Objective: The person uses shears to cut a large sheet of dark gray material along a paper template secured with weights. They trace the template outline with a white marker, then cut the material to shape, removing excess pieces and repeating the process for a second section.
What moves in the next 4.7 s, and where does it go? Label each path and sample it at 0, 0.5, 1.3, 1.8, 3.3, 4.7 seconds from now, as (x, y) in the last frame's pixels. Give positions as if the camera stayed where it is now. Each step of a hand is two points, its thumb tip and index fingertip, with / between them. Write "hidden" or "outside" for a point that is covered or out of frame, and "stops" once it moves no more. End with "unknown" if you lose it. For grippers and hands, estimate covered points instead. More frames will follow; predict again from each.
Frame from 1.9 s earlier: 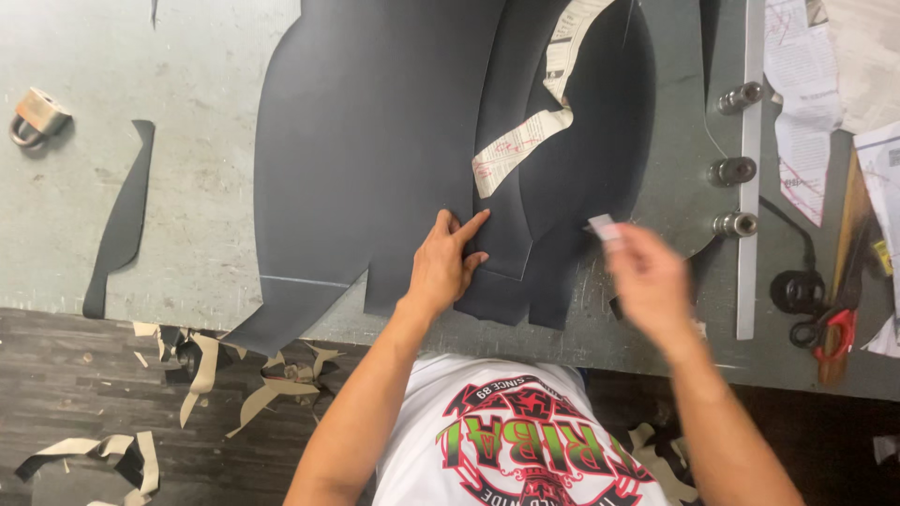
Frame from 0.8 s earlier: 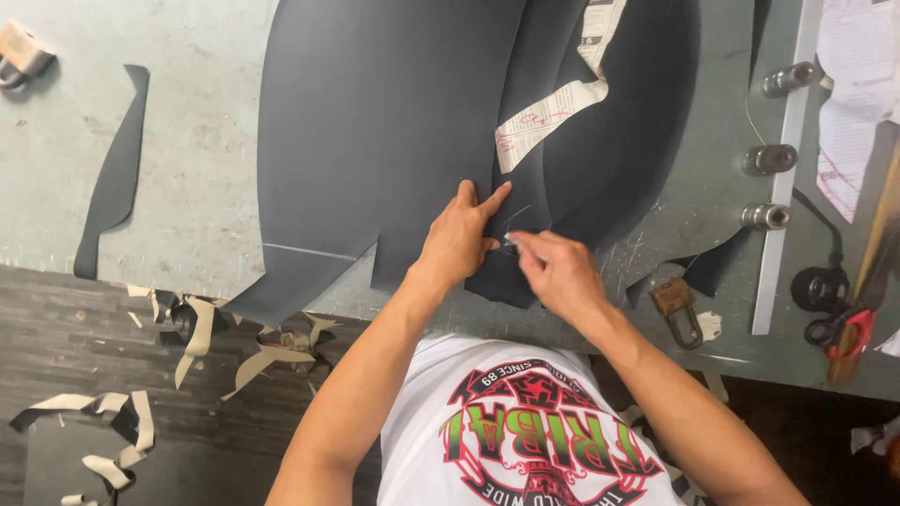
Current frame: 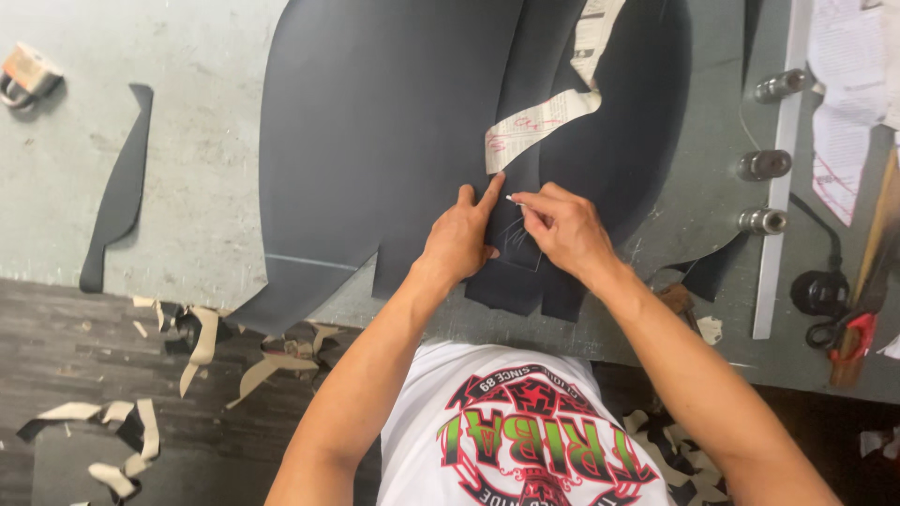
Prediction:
white marker: (515, 201) (517, 198) (628, 191) (700, 300) hidden hidden
curved newspaper template strip: (582, 98) (582, 98) (582, 98) (593, 35) outside outside
curved gray piece with beige backing: (532, 77) (532, 77) (532, 77) (532, 77) (532, 77) (434, 116)
left hand: (491, 261)/(499, 173) (489, 260)/(498, 173) (500, 257)/(509, 181) (584, 90)/(554, 30) (783, 317)/(784, 271) (458, 197)/(416, 156)
right hand: (524, 218)/(512, 202) (531, 213)/(516, 203) (635, 209)/(632, 187) (695, 308)/(701, 294) outside outside

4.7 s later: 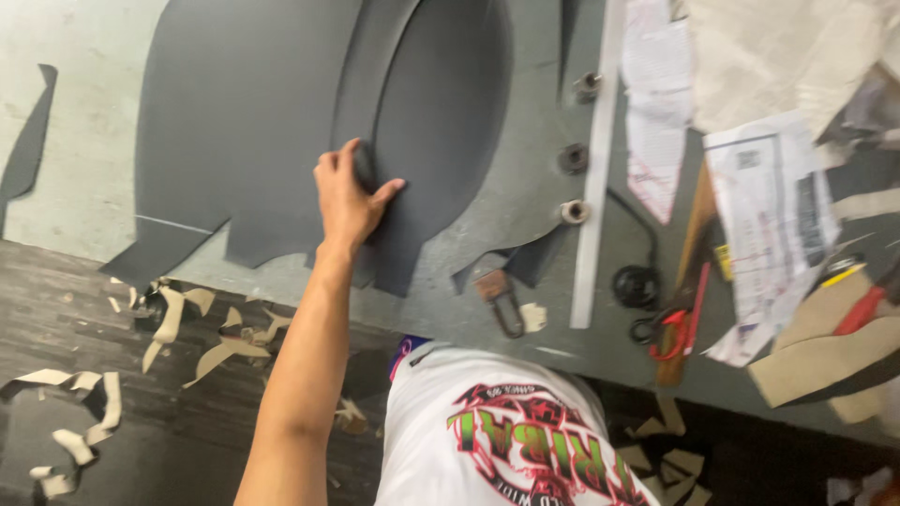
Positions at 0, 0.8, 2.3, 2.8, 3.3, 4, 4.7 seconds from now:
white marker: hidden (447, 271) (419, 302) (427, 295) (428, 298) (431, 294) (433, 292)
curved gray piece with beige backing: (360, 91) (356, 113) (432, 139) (435, 145) (447, 157) (463, 131) (462, 139)
left hand: (397, 179)/(357, 138) (405, 198)/(416, 193) (447, 149)/(459, 70) unknown
right hand: (825, 272)/(833, 255) (408, 258)/(419, 248) (407, 282)/(419, 299) (402, 278)/(426, 296) (410, 280)/(429, 298) (413, 274)/(431, 294) (413, 272)/(430, 294)

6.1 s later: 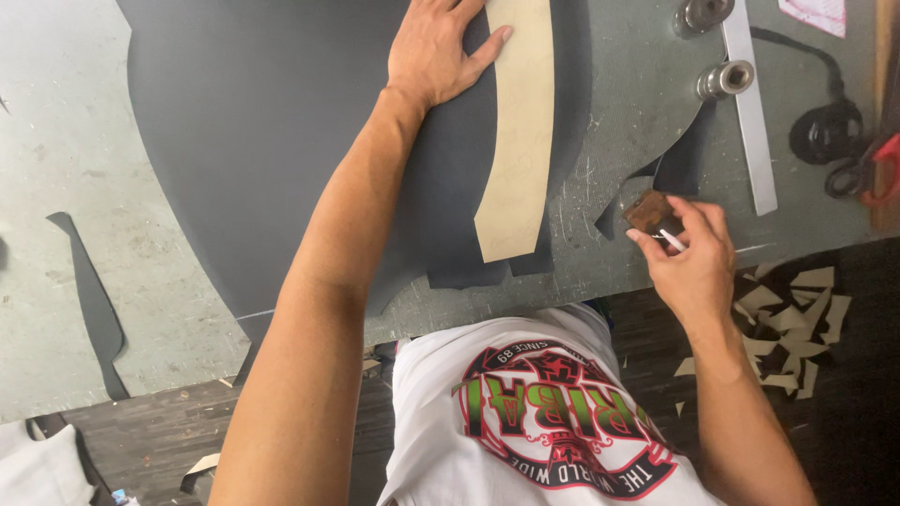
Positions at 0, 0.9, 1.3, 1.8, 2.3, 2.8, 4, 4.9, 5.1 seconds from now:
white marker: (672, 240) (747, 92) outside outside outside outside (592, 35) (516, 166) (522, 136)
curved gray piece with beige backing: (525, 70) (512, 10) outside outside outside (504, 16) stops
rusty long-shackle padlock: (652, 218) (500, 173) (500, 173) (500, 173) (500, 173) (500, 173) (500, 173) (500, 183) (499, 167)
metal socket: (703, 13) (703, 13) outside outside outside outside outside outside hidden
metal socket: (726, 80) (726, 80) (726, 80) (726, 80) hidden hidden (555, 35) (507, 73) (507, 73)
left hand: (505, 31)/outside (492, 20)/outside (490, 0)/outside outside outside outside (457, 34)/(462, 3) (480, 225)/(454, 185) (481, 229)/(460, 193)
right hand: (629, 236)/(668, 200) (683, 93)/(763, 45) outside outside outside outside (549, 57)/outside (499, 186)/(497, 144) (501, 166)/(502, 125)

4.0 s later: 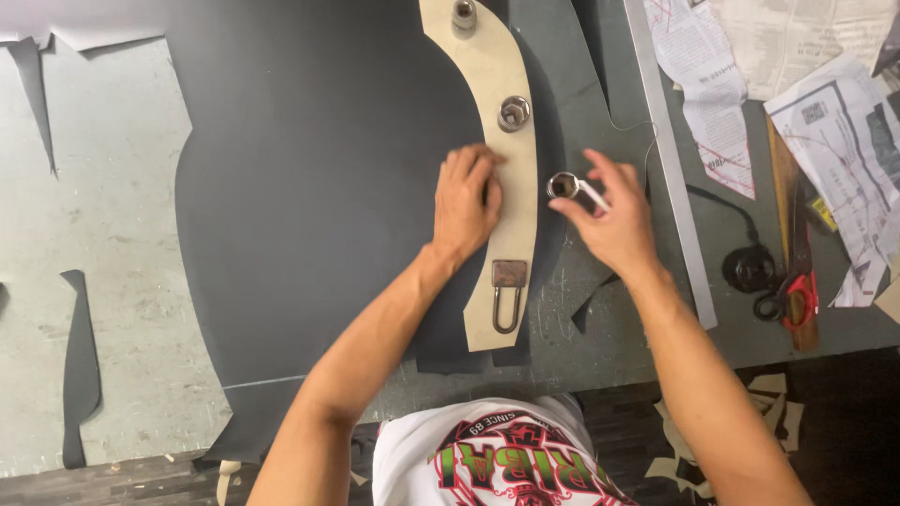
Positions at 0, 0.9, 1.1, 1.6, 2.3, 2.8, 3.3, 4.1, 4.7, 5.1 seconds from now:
white marker: (593, 195) (524, 288) (529, 268) (569, 261) (627, 235) (639, 224) (630, 256) stops
rusty long-shackle padlock: (508, 291) (514, 295) (514, 282) (514, 297) (506, 290) (517, 295) (525, 300) (485, 338) stops
metal socket: (562, 187) (525, 217) stops
red and black handled shears: (792, 284) (792, 284) (792, 284) (792, 284) (792, 284) (792, 284) (837, 272) (700, 358) (609, 354) (608, 350)
left hand: (495, 181)/(502, 162) (492, 327)/(474, 291) (492, 330)/(479, 298) (492, 339)/(477, 303) (511, 337)/(519, 284) (521, 320)/(519, 291) (525, 331)/(510, 297) (504, 377)/(475, 359) (514, 377)/(478, 361) (518, 376)/(480, 359)
right hand: (561, 206)/(588, 162) (511, 295)/(513, 262) (514, 279)/(518, 248) (554, 263)/(557, 240) (627, 245)/(625, 219) (650, 241)/(654, 215) (823, 280)/(838, 263) (722, 399)/(693, 367) (662, 387)/(645, 365) (667, 389)/(646, 361)

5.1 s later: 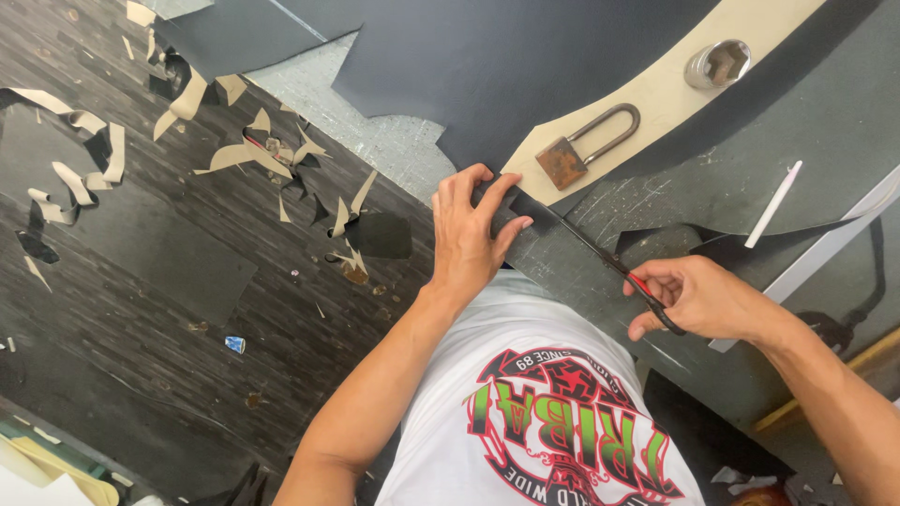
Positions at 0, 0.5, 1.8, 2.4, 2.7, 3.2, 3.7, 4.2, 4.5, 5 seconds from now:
red and black handled shears: (619, 270) (623, 270) (589, 254) (550, 291) (472, 303) (428, 276) (427, 272) (434, 261) (445, 250) (432, 290)
left hand: (530, 222)/(514, 175) (531, 228)/(517, 179) (533, 236)/(519, 169) (493, 223)/(525, 196) (468, 233)/(517, 203) (456, 227)/(520, 195) (458, 221)/(518, 189) (458, 218)/(510, 145) (454, 218)/(507, 144) (478, 195)/(521, 170)
right hand: (631, 336)/(633, 302) (633, 335)/(640, 307) (592, 315)/(599, 290) (542, 349)/(548, 328) (449, 352)/(453, 332) (382, 306)/(397, 289) (379, 302)/(392, 288) (388, 285)/(400, 272) (400, 273)/(413, 259) (390, 291)/(400, 284)

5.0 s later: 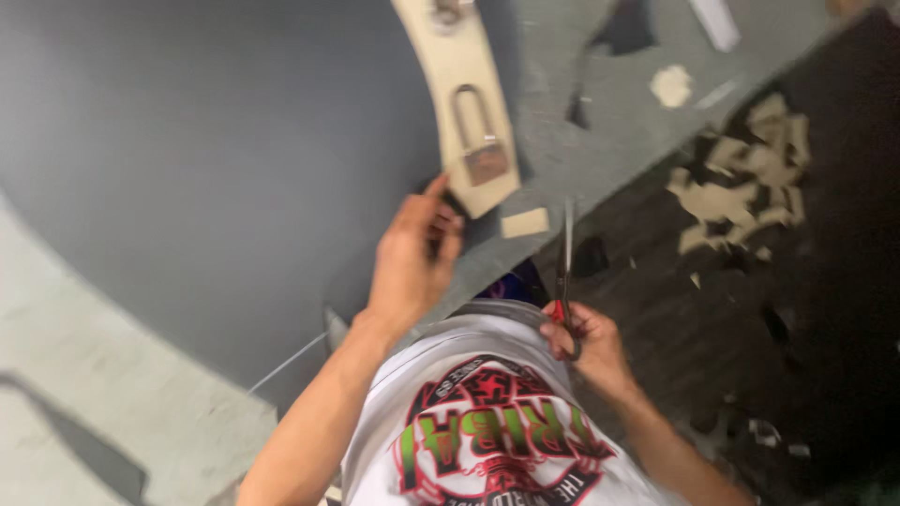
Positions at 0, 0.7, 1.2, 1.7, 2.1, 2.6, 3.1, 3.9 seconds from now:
red and black handled shears: (565, 288) (547, 299) (547, 285) (540, 263) (542, 265) (543, 252) (546, 245) (541, 214)
left hand: (454, 226)/(447, 178) (487, 201)/(523, 129) (489, 203)/(510, 138) (487, 202)/(515, 135) (487, 205)/(514, 137) (489, 203)/(507, 143) stops
right hand: (542, 329)/(544, 314) (533, 346)/(534, 330) (535, 343)/(534, 323) (519, 311)/(524, 291) (518, 310)/(526, 292) (522, 297)/(527, 280) (524, 291)/(528, 276) (522, 267)/(531, 252)

